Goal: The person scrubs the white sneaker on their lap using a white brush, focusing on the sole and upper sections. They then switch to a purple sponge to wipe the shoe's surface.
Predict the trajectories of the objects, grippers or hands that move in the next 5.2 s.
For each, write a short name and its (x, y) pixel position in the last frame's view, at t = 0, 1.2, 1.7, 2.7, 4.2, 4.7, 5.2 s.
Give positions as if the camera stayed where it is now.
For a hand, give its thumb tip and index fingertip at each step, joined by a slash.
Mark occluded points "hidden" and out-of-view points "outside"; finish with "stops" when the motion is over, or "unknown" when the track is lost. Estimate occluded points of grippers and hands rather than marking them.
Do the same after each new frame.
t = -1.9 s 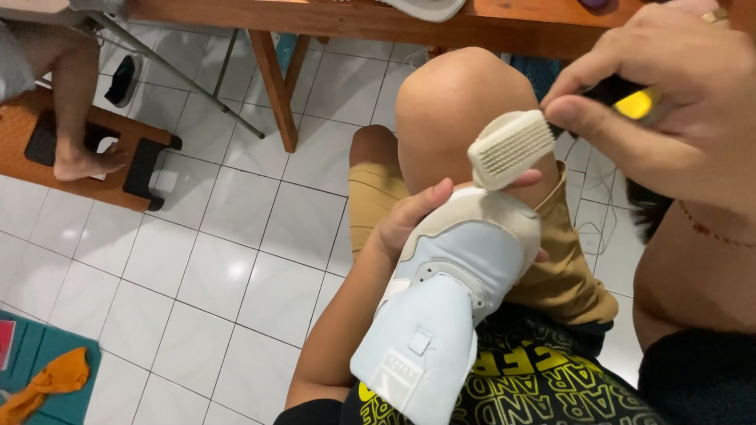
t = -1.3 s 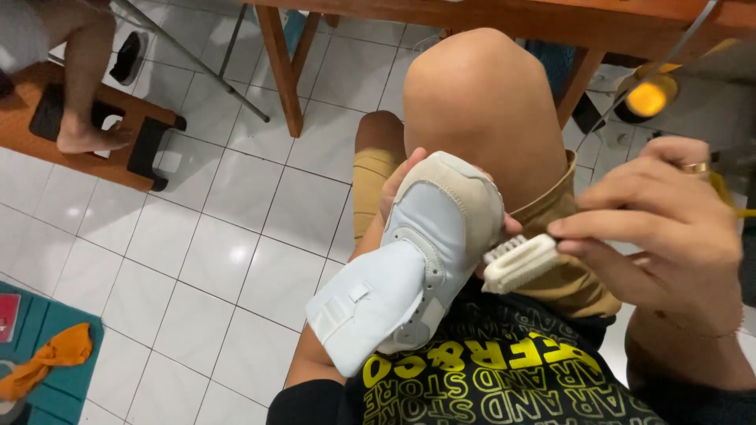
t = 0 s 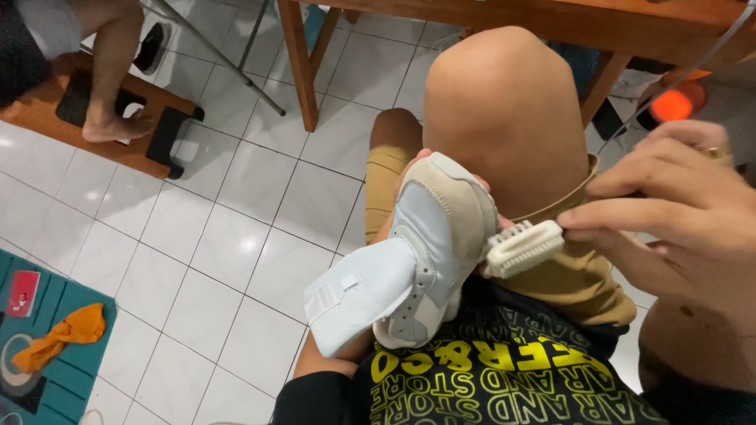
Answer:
white and pale blue unlaced sneaker: (423, 254) (425, 251) (431, 253) (438, 249) (425, 254) (450, 252) (466, 258)
white-headed brush with black handle: (573, 229) (510, 263) (548, 248) (622, 230) (592, 247) (592, 249) (649, 191)
left hand: (428, 151)/(497, 187) (394, 153)/(437, 175) (390, 153)/(433, 176) (415, 152)/(485, 191) (403, 159)/(450, 183) (392, 162)/(475, 183) (442, 187)/(485, 178)
right hand: (567, 228)/(566, 216) (510, 254)/(501, 252) (543, 246)/(537, 232) (640, 224)/(597, 207) (603, 248)/(569, 287) (595, 255)/(570, 290) (662, 196)/(600, 172)

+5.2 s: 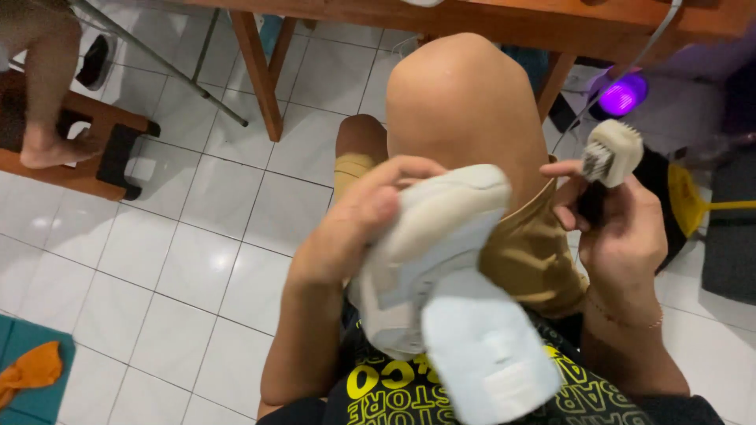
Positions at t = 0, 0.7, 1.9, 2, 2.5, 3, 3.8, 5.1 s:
white and pale blue unlaced sneaker: (428, 266) (422, 265) (463, 247) (470, 244) (474, 252) (474, 252) (491, 261) (485, 264)
white-headed brush with black handle: (600, 183) (589, 188) (580, 212) (571, 219) (619, 183) (527, 288) (547, 276) (680, 192)
left hand: (395, 196)/(442, 182) (441, 197)/(447, 182) (489, 190)/(475, 156) (496, 182)/(483, 156) (485, 174)/(497, 164) (487, 176)/(488, 163) (509, 199)/(508, 173) (498, 200)/(502, 175)
right hand: (612, 188)/(554, 167) (603, 181)/(592, 160) (575, 204)/(582, 199) (563, 216)/(572, 210) (610, 175)/(635, 170) (510, 292)/(526, 280) (542, 277)/(550, 277) (684, 169)/(696, 179)

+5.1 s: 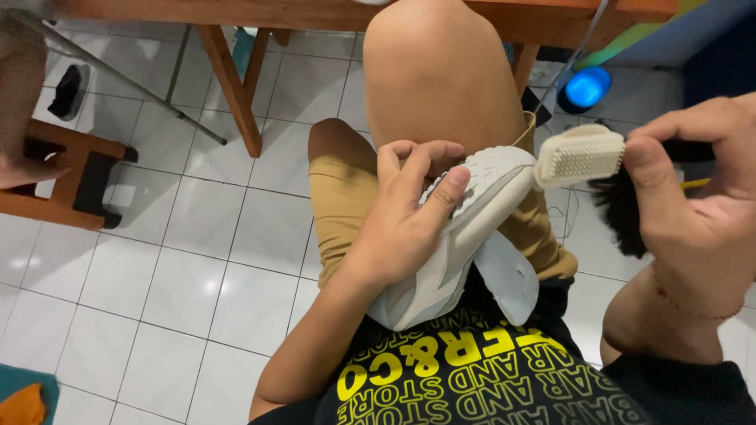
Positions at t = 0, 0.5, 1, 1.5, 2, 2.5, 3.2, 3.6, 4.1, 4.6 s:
white and pale blue unlaced sneaker: (455, 242) (457, 241) (459, 240) (457, 239) (458, 239) (455, 240) (397, 224) (435, 256) (428, 245) (426, 249)
white-headed brush with black handle: (632, 151) (615, 175) (571, 200) (608, 149) (600, 175) (584, 144) (615, 175) (589, 181) (547, 221) (584, 142)
left hand: (459, 174)/(464, 154) (460, 174)/(465, 154) (457, 174)/(462, 153) (458, 173)/(463, 154) (481, 195)/(466, 153) (482, 195)/(466, 156) (345, 148)/(406, 144) (418, 208)/(470, 186) (420, 180)/(480, 159) (424, 161)/(489, 141)
right hand: (632, 128)/(645, 137) (611, 164)/(615, 165) (554, 198)/(559, 187) (598, 147)/(596, 145) (595, 168)/(586, 164) (577, 138)/(572, 135) (617, 169)/(593, 165) (600, 175)/(580, 159) (538, 222)/(533, 211) (579, 135)/(573, 130)

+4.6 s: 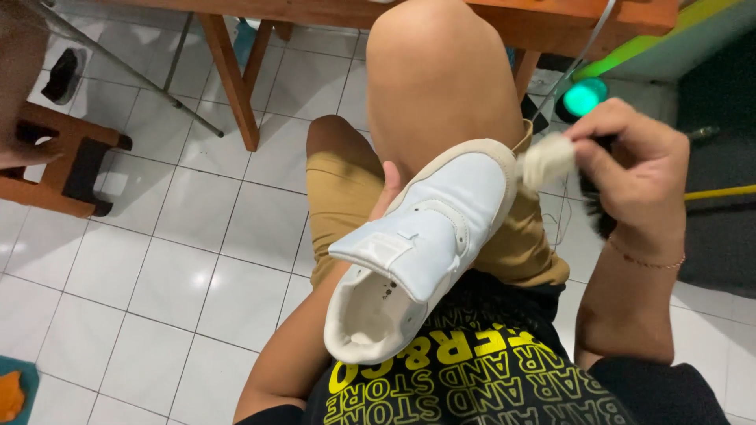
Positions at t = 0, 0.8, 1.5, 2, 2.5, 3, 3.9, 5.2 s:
white and pale blue unlaced sneaker: (419, 250) (424, 248) (365, 203) (367, 213) (389, 229) (397, 243) (447, 252) (483, 242)
white-headed brush with black handle: (579, 151) (571, 190) (587, 190) (575, 138) (521, 49) outside stops
small purple sponge: outside outside outside outside outside outside (620, 95) (593, 186)
left hand: (421, 162)/(486, 146) (405, 170)/(483, 148) (278, 196)/(374, 148) (274, 190)/(365, 159) (309, 198)/(395, 168) (311, 188)/(407, 164) (419, 188)/(474, 177) (497, 197)/(474, 157)
right hand: (574, 144)/(569, 139) (569, 186)/(555, 178) (598, 179)/(590, 171) (575, 143)/(570, 119) outside outside (614, 116)/(652, 73) (581, 195)/(588, 183)

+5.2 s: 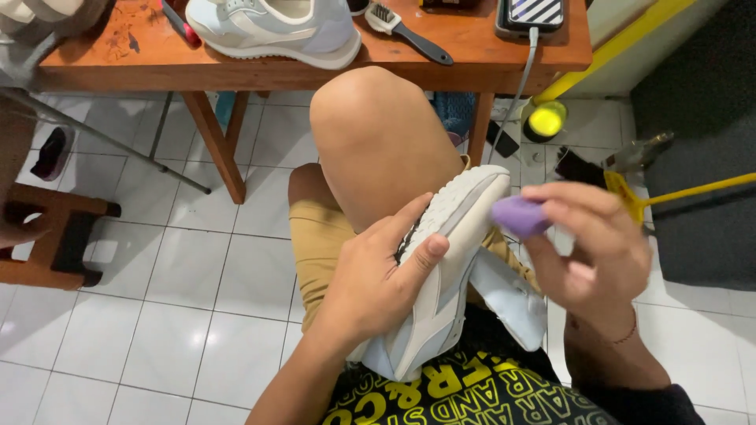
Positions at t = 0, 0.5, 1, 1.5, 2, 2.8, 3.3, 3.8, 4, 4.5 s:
small purple sponge: (521, 215) (499, 248) (519, 194) (547, 185) (520, 207) (528, 179) (488, 242) (515, 192) (476, 254) (487, 246)
right hand: (522, 220)/(525, 209) (511, 259)/(508, 258) (523, 202)/(525, 189) (538, 194)/(551, 187) (522, 201)/(530, 195) (529, 183)/(534, 156) (498, 241)/(477, 233) (511, 204)/(499, 193) (489, 259)/(461, 248) (495, 248)/(475, 239)

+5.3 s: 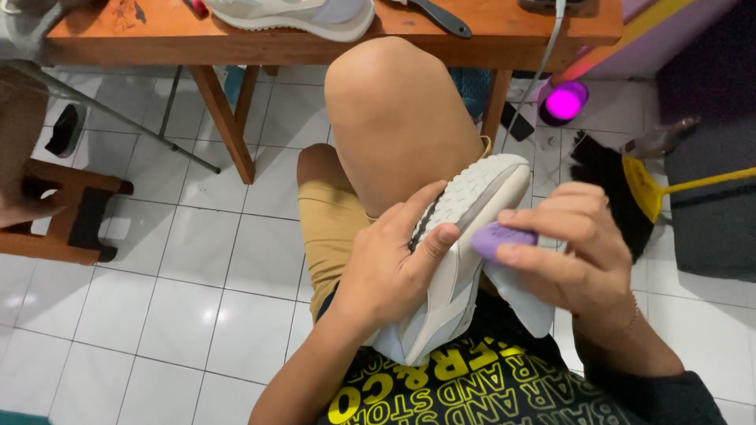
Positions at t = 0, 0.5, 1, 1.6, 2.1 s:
white and pale blue unlaced sneaker: (455, 262) (452, 260) (447, 262) (437, 260) (415, 258)
small purple sponge: (503, 241) (525, 212) (542, 186) (520, 187) (500, 168)
left hand: (452, 225)/(445, 185) (445, 220)/(448, 186) (441, 215)/(447, 184) (415, 213)/(443, 189) (350, 201)/(423, 196)
right hand: (509, 249)/(505, 238) (521, 219)/(522, 217) (532, 190)/(537, 187) (527, 183)/(539, 171) (501, 174)/(505, 151)

